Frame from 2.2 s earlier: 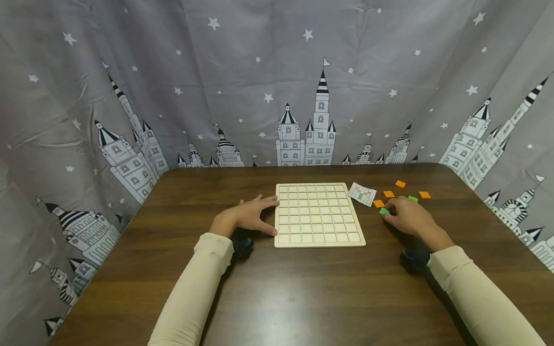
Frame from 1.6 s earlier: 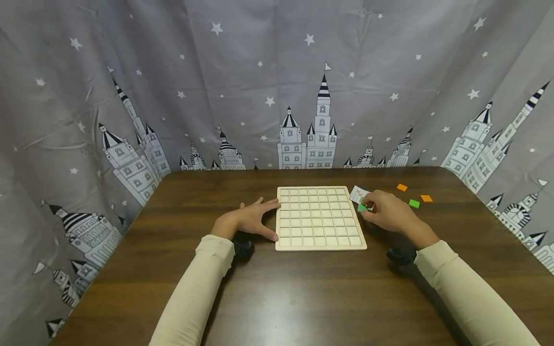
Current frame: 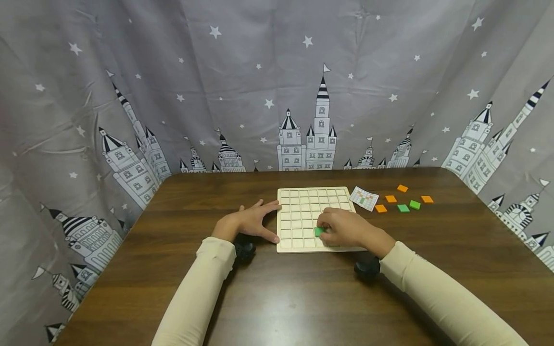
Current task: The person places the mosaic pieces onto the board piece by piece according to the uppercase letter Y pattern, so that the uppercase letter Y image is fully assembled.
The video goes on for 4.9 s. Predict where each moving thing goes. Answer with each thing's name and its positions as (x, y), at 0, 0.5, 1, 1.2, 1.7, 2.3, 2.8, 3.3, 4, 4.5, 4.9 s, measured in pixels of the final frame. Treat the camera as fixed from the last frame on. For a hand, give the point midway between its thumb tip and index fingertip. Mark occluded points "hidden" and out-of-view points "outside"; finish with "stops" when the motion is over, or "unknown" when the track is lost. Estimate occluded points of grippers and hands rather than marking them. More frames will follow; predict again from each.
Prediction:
green square tile: (403, 208) (403, 208) (403, 208) (403, 208) (403, 208) (402, 209) (402, 212) (398, 213) (347, 208) (318, 222) (317, 223)
right hand: (310, 233) (310, 234) (309, 234) (309, 233) (338, 214) (388, 210) (390, 212) (386, 213) (334, 208) (306, 222) (305, 224)

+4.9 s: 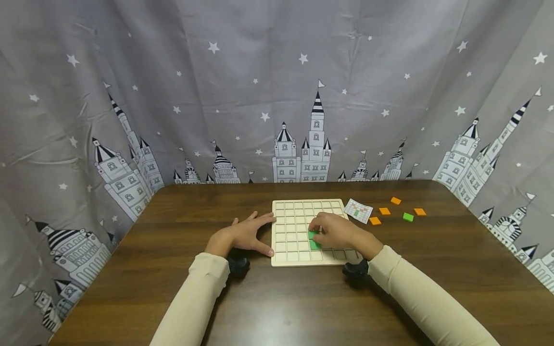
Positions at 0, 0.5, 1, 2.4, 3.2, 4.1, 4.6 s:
lime green square tile: (409, 217) (409, 217) (409, 217) (408, 215) (401, 214) (327, 214) (312, 222)
right hand: (301, 235) (301, 234) (303, 229) (395, 214) (387, 214) (315, 214) (301, 222)

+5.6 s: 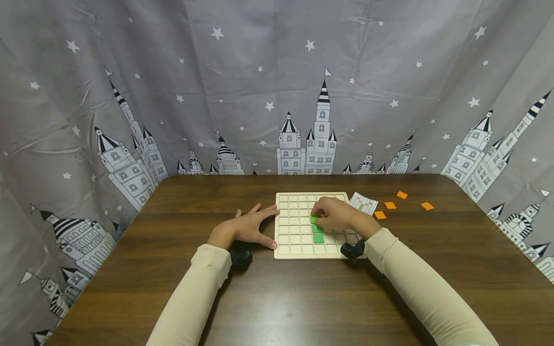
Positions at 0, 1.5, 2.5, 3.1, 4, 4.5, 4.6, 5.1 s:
orange square tile: (380, 215) (378, 214) (378, 214) (358, 206) (297, 206) (292, 204) stops
right hand: (303, 220) (365, 214) (368, 216) (347, 207) (288, 207) (282, 206) stops

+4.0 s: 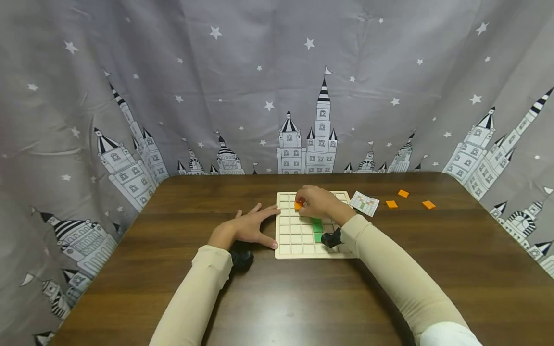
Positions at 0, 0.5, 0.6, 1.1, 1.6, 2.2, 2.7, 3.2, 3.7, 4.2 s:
orange square tile: (391, 204) (391, 204) (391, 204) (391, 204) (391, 204) (391, 204) (391, 203) (391, 205) (372, 200) (320, 200)
right hand: (288, 207) (283, 205) (283, 205) (283, 204) (283, 204) (332, 193) (376, 204) (380, 208) (361, 202) (310, 203)

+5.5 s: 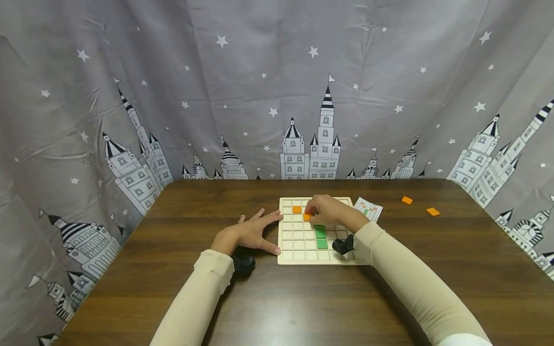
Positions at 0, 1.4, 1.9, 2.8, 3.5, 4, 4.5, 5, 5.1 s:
orange square tile: (433, 211) (433, 211) (430, 210) (425, 209) (345, 208) (327, 216) stops
right hand: (297, 218) (323, 195) (394, 197) (412, 213) (332, 209) (315, 216) stops

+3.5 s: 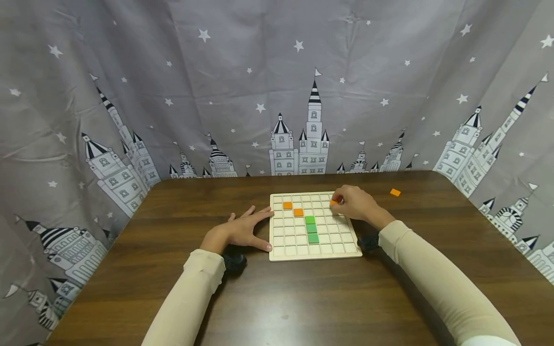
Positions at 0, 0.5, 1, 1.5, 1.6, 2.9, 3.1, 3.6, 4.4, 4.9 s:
orange square tile: (334, 203) (317, 211) stops
orange square tile: (395, 192) (395, 192) (395, 192) (395, 192) (395, 192) hidden hidden (392, 193) (326, 194) (324, 203)
right hand: (322, 205) (305, 212) (306, 212) (306, 212) (306, 212) (377, 188) (382, 189) (382, 193) (317, 197) (313, 205)

